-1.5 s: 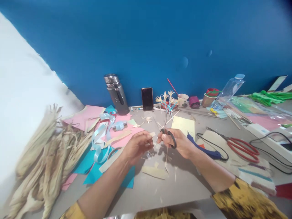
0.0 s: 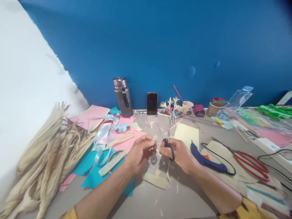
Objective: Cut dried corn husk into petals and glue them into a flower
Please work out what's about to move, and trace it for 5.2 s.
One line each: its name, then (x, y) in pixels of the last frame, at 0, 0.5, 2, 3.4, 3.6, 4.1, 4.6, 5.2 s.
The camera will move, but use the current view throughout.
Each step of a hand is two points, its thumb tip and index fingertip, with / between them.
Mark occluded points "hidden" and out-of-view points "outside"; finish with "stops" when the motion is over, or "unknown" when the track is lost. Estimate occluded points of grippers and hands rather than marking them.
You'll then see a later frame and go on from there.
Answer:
small black-handled scissors: (167, 143) (171, 143) (174, 140) (162, 151) stops
pale corn husk petals: (155, 139) (161, 152) (162, 152) (153, 148) (152, 147) (152, 147) (151, 146) (151, 145)
left hand: (156, 143)/(152, 144) (163, 155)/(160, 155) (162, 154)/(161, 154) (152, 142)/(150, 145) stops
right hand: (157, 151)/(163, 153) (163, 151)/(164, 147) (167, 149)/(168, 148) (159, 160)/(161, 164) (161, 160)/(163, 168) (160, 162)/(168, 170) stops

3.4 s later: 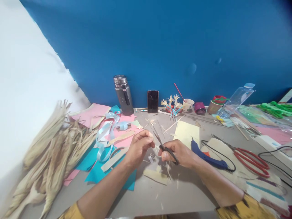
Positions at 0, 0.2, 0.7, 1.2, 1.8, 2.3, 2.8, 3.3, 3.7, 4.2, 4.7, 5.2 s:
small black-handled scissors: (163, 148) (163, 149) (163, 150) (163, 151) (163, 150) (163, 150) (164, 146) (165, 146) (164, 141) (166, 151) (164, 156) (163, 163)
pale corn husk petals: (154, 144) (154, 143) (153, 144) (152, 143) (152, 141) (152, 141) (154, 144) (159, 141) (159, 140) (161, 143) (160, 147) (147, 140)
left hand: (153, 139)/(152, 142) (154, 139)/(152, 142) (153, 140)/(151, 142) (153, 140)/(150, 143) (152, 141)/(150, 143) (152, 140)/(149, 143) (154, 140)/(152, 142) (162, 143)/(162, 145) (162, 142)/(161, 145) (163, 146)/(167, 147) (160, 149)/(158, 151) (146, 144)/(142, 146)
right hand: (160, 156)/(162, 160) (162, 156)/(164, 164) (161, 158)/(169, 166) (160, 159)/(169, 166) (160, 159)/(168, 166) (160, 158)/(169, 166) (159, 155)/(168, 162) (158, 155)/(160, 159) (158, 148)/(159, 148) (160, 160)/(161, 157) (161, 162)/(160, 162) (175, 147)/(174, 148)

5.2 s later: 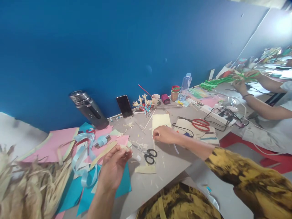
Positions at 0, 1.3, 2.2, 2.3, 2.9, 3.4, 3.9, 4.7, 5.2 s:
pale corn husk petals: (128, 145) (136, 146) (139, 147) (136, 143) (141, 145) (142, 145) (143, 145) (142, 143) (141, 142)
left hand: (128, 149)/(125, 152) (134, 146)/(133, 149) (140, 148)/(136, 150) (137, 146)/(133, 148) (142, 150)/(139, 152) (143, 150)/(140, 152) (143, 150)/(143, 153) (142, 147)/(143, 152) (137, 146)/(140, 150)
right hand: (155, 139)/(154, 140) (140, 145)/(140, 144) (143, 149)/(138, 140) (141, 146)/(140, 140) (141, 147)/(147, 151) (143, 150)/(149, 153) (143, 149)/(148, 153) (144, 148)/(148, 151) (143, 147)/(148, 150)

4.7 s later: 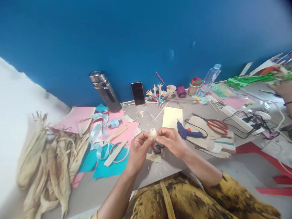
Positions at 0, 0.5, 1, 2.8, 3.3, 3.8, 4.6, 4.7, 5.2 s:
pale corn husk petals: (153, 133) (153, 132) (150, 133) (126, 148) (135, 139) (140, 135) (150, 140) (142, 139) (155, 139)
left hand: (153, 136)/(152, 141) (148, 135)/(151, 139) (150, 138)/(150, 142) (130, 153)/(128, 158) (137, 143)/(135, 149) (142, 140)/(141, 145) (149, 143)/(149, 149) (144, 143)/(143, 148) (156, 142)/(155, 149)

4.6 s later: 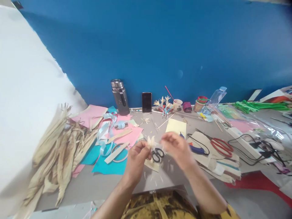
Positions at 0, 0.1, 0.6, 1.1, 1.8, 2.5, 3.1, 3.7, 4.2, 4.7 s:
pale corn husk petals: (151, 142) (144, 140) (156, 142) (157, 146) (156, 138) (154, 136) (151, 136) (149, 135) (146, 134) (146, 134)
left hand: (150, 145)/(149, 151) (145, 144)/(143, 149) (156, 145)/(154, 151) (155, 148)/(155, 154) (156, 141)/(155, 146) (155, 137)/(154, 143) (151, 138)/(151, 145) (149, 138)/(148, 143) (148, 137)/(146, 142) (147, 137)/(145, 143)
right hand: (166, 137)/(168, 137) (191, 125)/(192, 126) (158, 143)/(158, 146) (158, 148)/(162, 154) (159, 140)/(159, 147) (156, 139)/(157, 144) (157, 140)/(157, 145) (164, 144)/(163, 148) (187, 144)/(186, 149) (188, 146)/(190, 151)

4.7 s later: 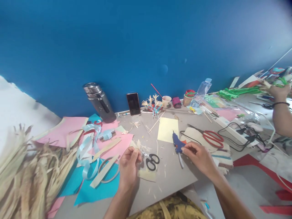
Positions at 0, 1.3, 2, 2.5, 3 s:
pale corn husk petals: (136, 145) (133, 144) (137, 144) (141, 144) (155, 143)
blue hot glue gun: (180, 145) (182, 145) (181, 145) (181, 148) (182, 152)
left hand: (139, 148)/(136, 155) (137, 148)/(133, 154) (139, 148)/(135, 153) (142, 148)/(141, 154) (156, 146)/(153, 151)
right hand: (183, 148)/(186, 152) (189, 148)/(184, 143) (187, 149)/(183, 141) unknown

